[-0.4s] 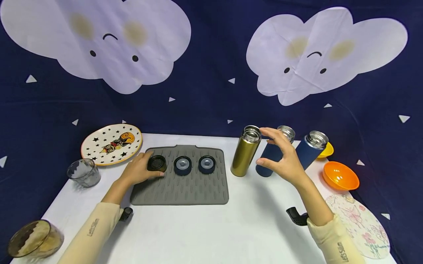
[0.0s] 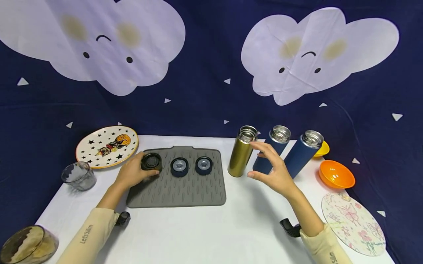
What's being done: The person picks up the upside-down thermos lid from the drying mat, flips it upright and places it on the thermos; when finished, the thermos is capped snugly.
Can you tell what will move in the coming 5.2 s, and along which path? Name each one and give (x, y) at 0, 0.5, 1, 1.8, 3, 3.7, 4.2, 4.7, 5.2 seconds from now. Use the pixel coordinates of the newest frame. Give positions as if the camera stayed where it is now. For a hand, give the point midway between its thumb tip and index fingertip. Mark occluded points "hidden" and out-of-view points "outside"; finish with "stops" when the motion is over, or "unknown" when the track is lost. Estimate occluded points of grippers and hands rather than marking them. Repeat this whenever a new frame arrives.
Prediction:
gold thermos lid: (151, 162) (167, 148) (188, 152) (203, 163) (203, 174) (208, 149) (240, 126) (248, 131) (249, 131)
left hand: (153, 163) (171, 151) (192, 156) (206, 165) (208, 173) (213, 149) (244, 126) (252, 130) (253, 130)
right hand: (249, 159) (246, 165) (229, 171) (210, 169) (210, 177) (235, 156) (247, 142) stops

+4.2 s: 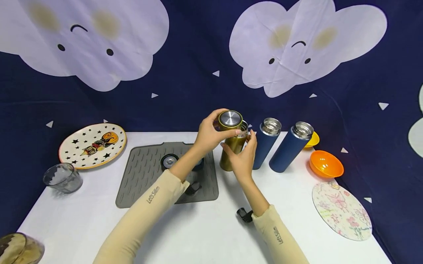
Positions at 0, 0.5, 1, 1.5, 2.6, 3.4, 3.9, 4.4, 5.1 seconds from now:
gold thermos lid: (230, 121) (239, 125) stops
left hand: (234, 121) (242, 124) (244, 124) (240, 125) (235, 121) (234, 125) (239, 127) (221, 122) (233, 126)

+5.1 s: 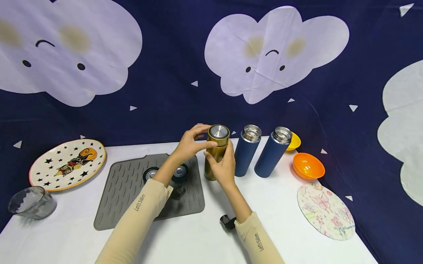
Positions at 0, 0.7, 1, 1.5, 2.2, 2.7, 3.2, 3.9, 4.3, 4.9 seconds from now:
navy blue thermos lid: (151, 175) (151, 175) (151, 175) (151, 175) (151, 175) (151, 175) (151, 176) (156, 177) (164, 183) (165, 190)
left hand: (214, 134) (221, 134) (216, 131) (217, 136) (209, 137) (158, 153) (153, 173) (160, 177) (170, 183) (171, 182)
right hand: (215, 144) (217, 146) (215, 143) (216, 145) (215, 144) (220, 160) (192, 179) (174, 180) (174, 181) (171, 191)

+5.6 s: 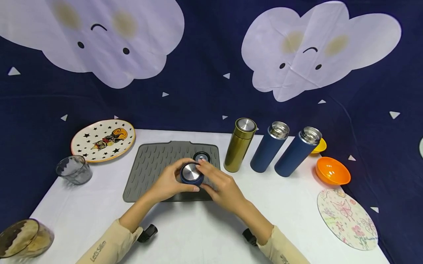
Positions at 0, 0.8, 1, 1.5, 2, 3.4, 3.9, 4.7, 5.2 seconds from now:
navy blue thermos lid: (192, 175) (241, 151) (263, 143) (286, 125) (284, 125) (287, 127) stops
left hand: (197, 175) (247, 153) (268, 144) (289, 122) (287, 123) (282, 124) (282, 123) (284, 126) (288, 127)
right hand: (199, 178) (272, 148) (279, 146) (276, 140) (277, 139) (277, 139) (278, 140) (278, 140) (279, 143)

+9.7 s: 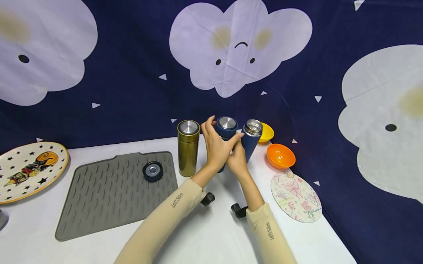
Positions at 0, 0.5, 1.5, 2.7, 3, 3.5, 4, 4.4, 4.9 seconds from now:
left hand: (227, 124) (228, 126) (229, 125) (227, 126) (223, 140) (180, 164) (146, 167) (154, 167) (158, 176)

